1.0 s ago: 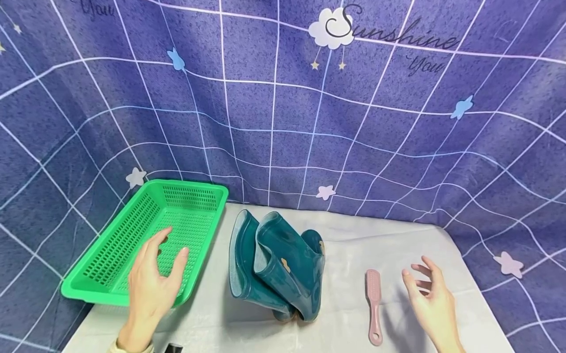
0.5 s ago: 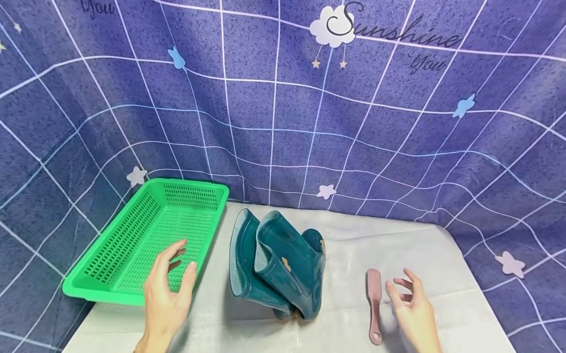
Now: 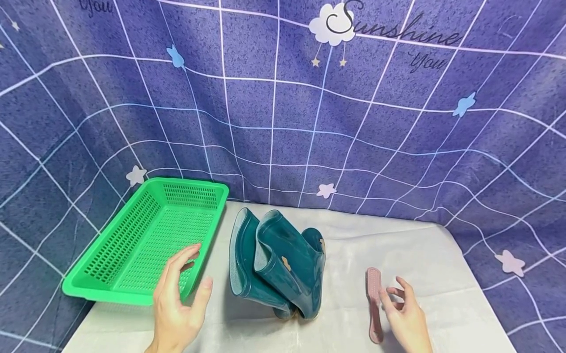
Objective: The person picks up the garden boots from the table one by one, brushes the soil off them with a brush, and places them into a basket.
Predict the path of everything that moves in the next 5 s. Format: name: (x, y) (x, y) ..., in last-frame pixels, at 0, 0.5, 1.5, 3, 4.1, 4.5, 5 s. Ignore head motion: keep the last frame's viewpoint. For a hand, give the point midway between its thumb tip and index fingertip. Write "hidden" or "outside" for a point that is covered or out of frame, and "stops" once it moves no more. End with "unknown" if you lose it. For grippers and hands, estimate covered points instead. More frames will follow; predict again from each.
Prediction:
pink cleaning brush: (374, 303) (374, 303) (374, 303) (374, 300) (378, 293) (383, 285) (387, 278)
teal rubber garden boot: (250, 274) (250, 274) (250, 274) (233, 270) (224, 264) stops
left hand: (197, 261) (227, 288) (281, 312) (246, 242) (253, 241) (249, 244) (249, 245)
right hand: (384, 283) (377, 288) (375, 289) (367, 293) (372, 294) (378, 284) (384, 273)

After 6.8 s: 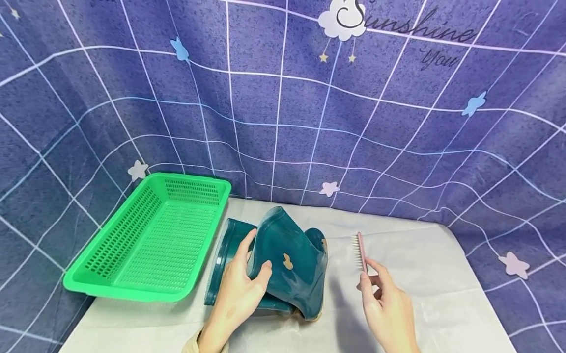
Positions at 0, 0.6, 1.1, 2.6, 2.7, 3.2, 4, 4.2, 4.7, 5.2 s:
pink cleaning brush: (364, 266) (333, 270) hidden (303, 279) (304, 280) (311, 277) (305, 279) (309, 279) (295, 272) (312, 280)
right hand: (357, 265) (326, 269) unknown

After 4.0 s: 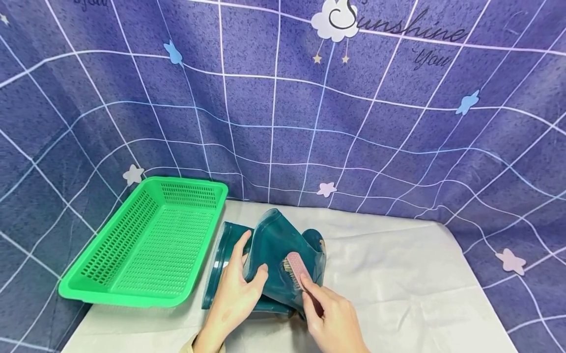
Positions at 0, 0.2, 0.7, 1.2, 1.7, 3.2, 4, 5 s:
pink cleaning brush: (303, 280) (307, 280) (293, 274) (310, 281) (308, 278) (335, 284) (310, 281) (318, 283)
left hand: (252, 246) (252, 246) (254, 247) (253, 246) (254, 246) (251, 247) (255, 245) (264, 240)
right hand: (297, 286) (300, 284) (289, 280) (304, 287) (303, 284) (330, 285) (305, 289) (316, 290)

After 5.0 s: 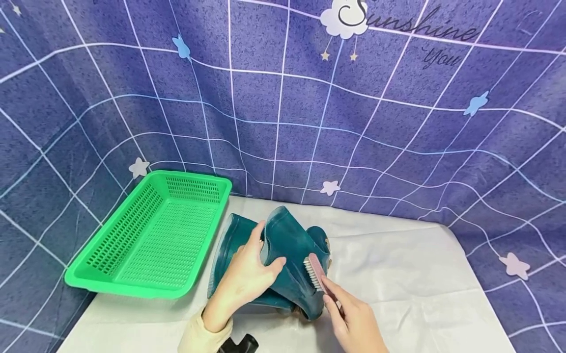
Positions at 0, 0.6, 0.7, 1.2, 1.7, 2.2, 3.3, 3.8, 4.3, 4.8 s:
pink cleaning brush: (320, 280) (362, 264) (364, 264) (358, 265) (337, 271) (331, 267) (330, 267) (327, 265) (333, 264) (327, 263)
teal rubber garden boot: (294, 264) (305, 275) (305, 276) (298, 287) (291, 283) (282, 287) stops
teal rubber garden boot: (230, 255) (230, 255) (230, 255) (230, 255) (238, 258) (219, 275) (210, 279) stops
left hand: (267, 236) (290, 261) (287, 263) (275, 272) (260, 270) (241, 275) (234, 280) stops
right hand: (318, 287) (356, 271) (359, 270) (352, 270) (333, 272) (327, 266) stops

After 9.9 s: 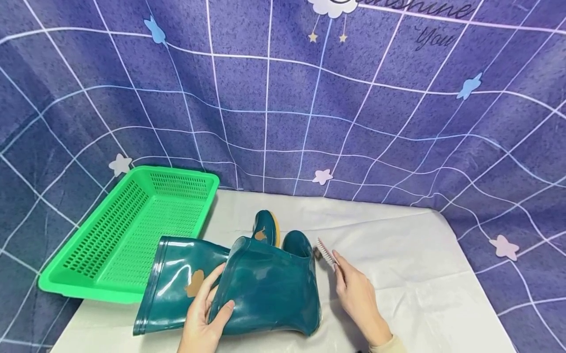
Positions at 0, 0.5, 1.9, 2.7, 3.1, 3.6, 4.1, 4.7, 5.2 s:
pink cleaning brush: (331, 260) (339, 261) (380, 266) (395, 271) (393, 270) (392, 270) (395, 271) (362, 268) (351, 259)
teal rubber garden boot: (272, 286) (278, 287) (299, 291) (312, 282) (315, 271) (311, 270) (314, 257) (288, 265) (290, 264)
left hand: (225, 281) (241, 277) (297, 257) (313, 254) (312, 239) (301, 228) (299, 223) (240, 253) (248, 237)
right hand: (329, 260) (339, 259) (376, 273) (388, 273) (386, 273) (387, 272) (389, 274) (360, 273) (347, 268)

